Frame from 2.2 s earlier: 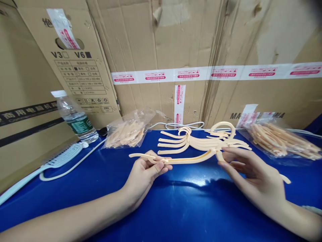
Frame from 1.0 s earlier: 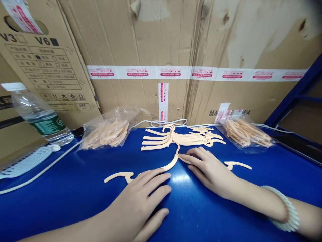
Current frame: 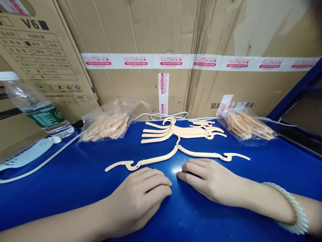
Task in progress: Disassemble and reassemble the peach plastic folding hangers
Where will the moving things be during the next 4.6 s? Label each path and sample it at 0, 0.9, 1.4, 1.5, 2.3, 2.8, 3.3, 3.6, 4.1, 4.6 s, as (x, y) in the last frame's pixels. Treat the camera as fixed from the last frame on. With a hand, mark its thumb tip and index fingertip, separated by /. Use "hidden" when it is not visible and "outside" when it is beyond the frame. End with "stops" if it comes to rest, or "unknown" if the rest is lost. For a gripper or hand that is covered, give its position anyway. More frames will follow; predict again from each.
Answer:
peach folding hanger: (172, 132) (172, 132) (172, 132) (172, 132) (172, 132) (171, 131) (174, 123) (190, 139) (199, 145) (196, 152)
peach hanger end piece: hidden hidden hidden (214, 120) (186, 128) (142, 154) (129, 145) (121, 146) (124, 147) (124, 148)
left hand: (163, 192)/(173, 195) (158, 188)/(166, 197) (158, 190)/(167, 196) (158, 190)/(168, 196) (166, 178)/(172, 170) (152, 155)/(151, 167) (146, 151)/(142, 154) (136, 146)/(134, 151) (137, 153)/(135, 157) (138, 156)/(133, 160)
right hand: (187, 180)/(177, 176) (191, 164)/(182, 162) (215, 120)/(213, 121) (212, 120)/(211, 121) (191, 127)/(191, 133) (183, 136)/(182, 135) (193, 132)/(195, 132) (205, 144)/(200, 143) (211, 148)/(203, 147) (215, 151)/(203, 148)

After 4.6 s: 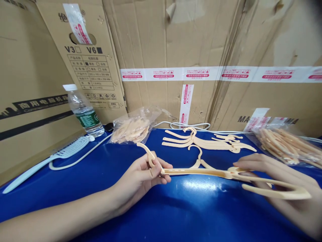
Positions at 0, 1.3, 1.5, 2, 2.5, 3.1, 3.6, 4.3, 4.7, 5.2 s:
peach folding hanger: (231, 174) (214, 148) (204, 167) stops
peach hanger end piece: (150, 155) (147, 164) (145, 184) (141, 181) (145, 180) (149, 183) stops
left hand: (168, 167)/(161, 170) (181, 233)/(187, 236) (175, 217)/(188, 236) (179, 210)/(187, 217) (177, 215)/(198, 208) outside outside outside outside outside
right hand: (255, 177)/(239, 169) (237, 173)/(228, 170) (232, 182)/(227, 186) (231, 181)/(228, 187) (233, 187)/(224, 186) (229, 233)/(209, 226) (229, 238)/(210, 227) (228, 231)/(211, 228) (224, 234)/(210, 221) (222, 234)/(212, 229)

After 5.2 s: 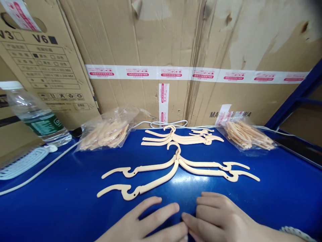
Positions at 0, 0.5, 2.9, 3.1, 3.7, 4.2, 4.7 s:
peach folding hanger: (171, 138) (171, 138) (171, 138) (171, 138) (171, 138) (172, 138) (198, 138)
peach hanger end piece: hidden hidden (203, 128) (204, 125) (143, 178) (127, 170) (118, 170)
left hand: outside/(185, 237) (160, 230)/(176, 214) (162, 234)/(171, 203) (157, 232)/(171, 203) (149, 179)/(150, 191) (143, 170)/(138, 179) (142, 168)/(139, 173)
right hand: (191, 223)/(184, 221) (199, 196)/(196, 205) (205, 129)/(207, 129) (208, 123)/(207, 125) (159, 175)/(158, 179) (187, 142)/(187, 143) (210, 150)/(205, 147)

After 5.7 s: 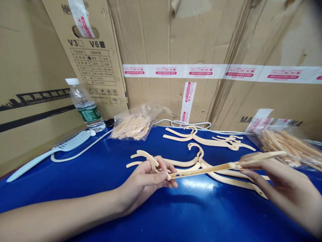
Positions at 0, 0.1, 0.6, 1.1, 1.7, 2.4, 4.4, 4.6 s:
peach folding hanger: (233, 165) (233, 169) (229, 172) (219, 154) (204, 167) (200, 168) (201, 164) (201, 164)
peach hanger end piece: (151, 161) (152, 161) (151, 160) (146, 161) (141, 178) (142, 173) (140, 165) (140, 165)
left hand: (171, 174)/(167, 176) (171, 174)/(167, 177) (170, 170)/(161, 173) (169, 167)/(162, 170) outside (182, 231)/(187, 199) (175, 216)/(186, 196) (176, 220)/(186, 196)
right hand: (245, 172)/(239, 168) (246, 174)/(239, 170) (252, 184)/(241, 176) (248, 185)/(238, 173) (233, 190)/(228, 191) (229, 184)/(222, 185) unknown

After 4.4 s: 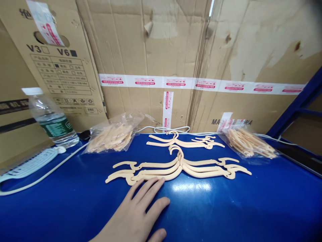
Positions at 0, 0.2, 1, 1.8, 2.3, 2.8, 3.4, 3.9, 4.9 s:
peach folding hanger: (175, 141) (175, 141) (175, 141) (175, 141) (175, 141) (186, 136) (208, 165) (210, 172) (203, 148)
peach hanger end piece: hidden hidden (208, 137) (145, 183) (141, 177) (134, 172) (133, 174) (135, 174) (132, 164)
left hand: (160, 224)/(169, 201) (161, 228)/(170, 201) (162, 228)/(176, 196) (161, 184)/(159, 193) (157, 179)/(152, 188) (155, 181)/(149, 183) (153, 182)/(148, 186) (154, 183)/(148, 187) (157, 186)/(158, 189)

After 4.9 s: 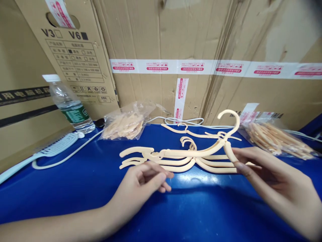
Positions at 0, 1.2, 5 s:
peach folding hanger: (223, 141) (203, 157) (203, 153)
peach hanger end piece: (216, 134) (216, 134) (207, 120)
left hand: (170, 176)/(171, 179) (172, 208)/(179, 181) (171, 182)/(182, 173)
right hand: (238, 167)/(229, 154) (221, 166)/(212, 167) (213, 121)/(214, 123)

